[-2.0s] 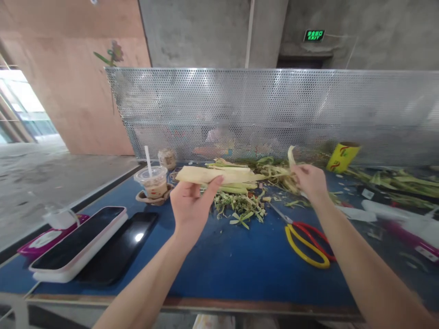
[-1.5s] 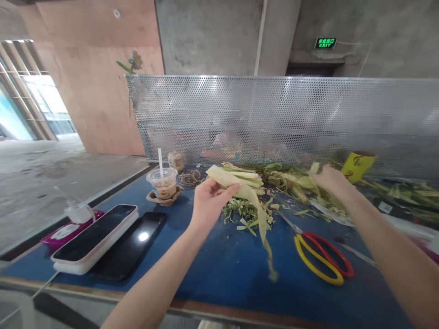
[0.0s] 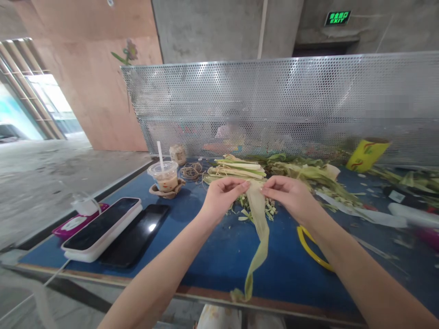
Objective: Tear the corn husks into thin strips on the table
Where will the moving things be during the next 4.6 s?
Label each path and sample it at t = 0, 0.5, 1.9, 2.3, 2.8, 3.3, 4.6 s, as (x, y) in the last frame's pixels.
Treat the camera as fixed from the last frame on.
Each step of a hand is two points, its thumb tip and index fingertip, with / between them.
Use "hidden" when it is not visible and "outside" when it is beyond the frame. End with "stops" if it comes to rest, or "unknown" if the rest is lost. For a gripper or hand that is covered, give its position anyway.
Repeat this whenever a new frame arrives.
long pale green corn husk: (259, 215) (262, 219) (264, 224) (264, 225) (262, 221) (263, 221) (258, 216)
left hand: (252, 184)/(249, 186) (254, 189)/(257, 186) (258, 198)/(259, 193) (260, 202)/(261, 197) (258, 199)/(256, 196) (261, 201)/(257, 198) (257, 203)/(256, 200)
right hand: (259, 190)/(264, 195) (263, 190)/(255, 176) (262, 197)/(261, 201) (262, 200)/(260, 203) (261, 196)/(259, 200) (261, 202)/(258, 201) (259, 199)/(258, 205)

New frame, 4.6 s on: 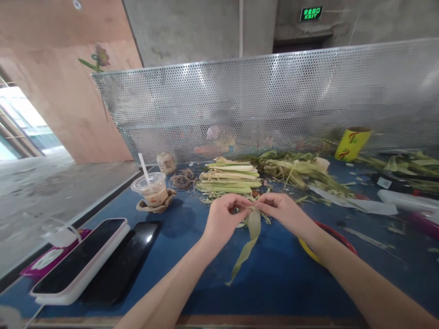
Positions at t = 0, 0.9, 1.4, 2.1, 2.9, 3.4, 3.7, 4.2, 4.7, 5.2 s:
long pale green corn husk: (254, 224) (248, 219) (250, 222) (251, 217) (250, 218) (254, 219) (249, 216) (250, 217) (253, 221) (250, 221)
left hand: (251, 210)/(250, 207) (249, 208)/(243, 203) (253, 209)/(249, 202) (250, 211)/(246, 197) (251, 210)/(246, 190) (254, 210)/(251, 193) (251, 209)/(247, 193) (251, 210)/(247, 197) (252, 214)/(253, 203) (253, 216)/(250, 197)
right hand: (253, 206)/(253, 212) (251, 206)/(250, 205) (251, 208)/(252, 209) (256, 208)/(252, 207) (253, 208)/(251, 210) (258, 206)/(255, 206) (256, 207)/(251, 203) (255, 209)/(249, 204) stops

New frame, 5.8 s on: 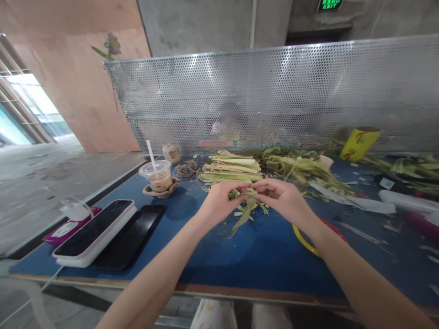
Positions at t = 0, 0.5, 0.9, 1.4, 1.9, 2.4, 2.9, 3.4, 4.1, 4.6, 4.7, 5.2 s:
long pale green corn husk: (249, 203) (248, 199) (246, 197) (246, 200) (249, 199) (252, 200) (248, 184) (243, 184) (242, 185) (244, 202) (242, 201) (242, 204)
scissors with red and yellow handles: (307, 238) (304, 226) (304, 224) (304, 220) (297, 217) (301, 224) (311, 238) (316, 254) stops
narrow green husk tip: hidden hidden hidden hidden hidden hidden (234, 234) (233, 233) (330, 205) hidden hidden hidden
left hand: (247, 196)/(251, 186) (246, 192)/(251, 189) (244, 189)/(247, 188) (246, 195)/(252, 193) (248, 198)/(255, 196) (251, 199)/(257, 197) (245, 189)/(245, 182) (241, 187)/(242, 180) (237, 186)/(237, 180) (242, 206)/(242, 199) (241, 204)/(240, 200) (241, 206)/(241, 205)
right hand: (256, 193)/(250, 186) (310, 230)/(312, 233) unknown

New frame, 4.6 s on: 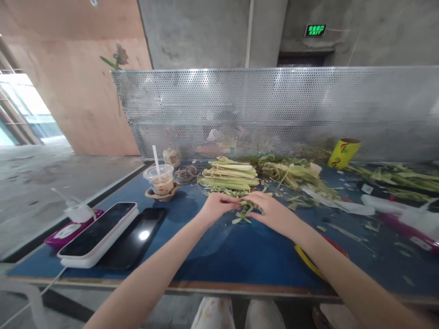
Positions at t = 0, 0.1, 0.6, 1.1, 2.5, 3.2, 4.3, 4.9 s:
right hand: (248, 214)/(240, 201) (244, 208)/(237, 198) (247, 208)/(241, 207) (250, 202)/(243, 204) (251, 201)/(251, 208) (250, 201)/(249, 205) (245, 212)/(247, 209) (246, 212)/(243, 204)

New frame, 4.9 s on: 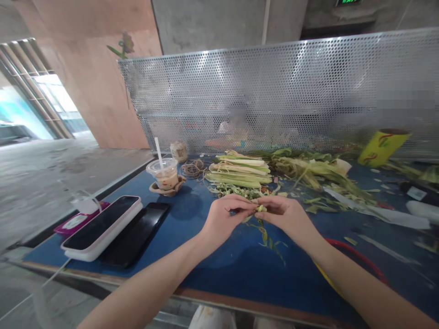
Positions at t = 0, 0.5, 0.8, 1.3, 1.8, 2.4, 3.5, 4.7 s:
long pale green corn husk: (261, 208) (261, 207) (261, 206) (262, 208) (260, 209) (259, 204) (260, 207) (258, 222)
left hand: (252, 210)/(258, 209) (256, 212)/(245, 209) (256, 213)/(243, 210) (261, 212)/(256, 206) (260, 213)/(256, 194) (255, 205)/(258, 205) (260, 212)/(261, 211) (252, 226)/(258, 229)
right hand: (255, 215)/(252, 205) (255, 212)/(255, 204) (257, 210)/(257, 205) (259, 208)/(260, 208) (258, 208)/(258, 210) (257, 209)/(263, 202) (261, 205)/(261, 206) (257, 225)/(253, 197)

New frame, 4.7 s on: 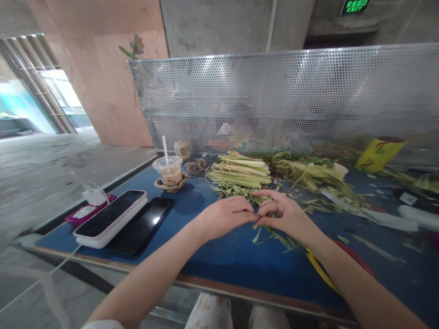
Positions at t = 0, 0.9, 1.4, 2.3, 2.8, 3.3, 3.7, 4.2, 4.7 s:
long pale green corn husk: (257, 218) (262, 222) (260, 219) (220, 171) (207, 169) (212, 171) (236, 188) stops
left hand: (252, 220)/(257, 224) (254, 230)/(250, 230) (254, 227)/(252, 227) (216, 177)/(224, 175) (211, 172)/(210, 176) (211, 171)/(215, 175) (232, 190)/(232, 191) stops
right hand: (256, 221)/(253, 195) (262, 226)/(251, 192) (261, 219)/(251, 197) (261, 205)/(254, 197) (220, 200)/(217, 205) (227, 190)/(227, 193) (236, 190)/(242, 190) (237, 191)/(238, 189) (244, 186)/(247, 186)

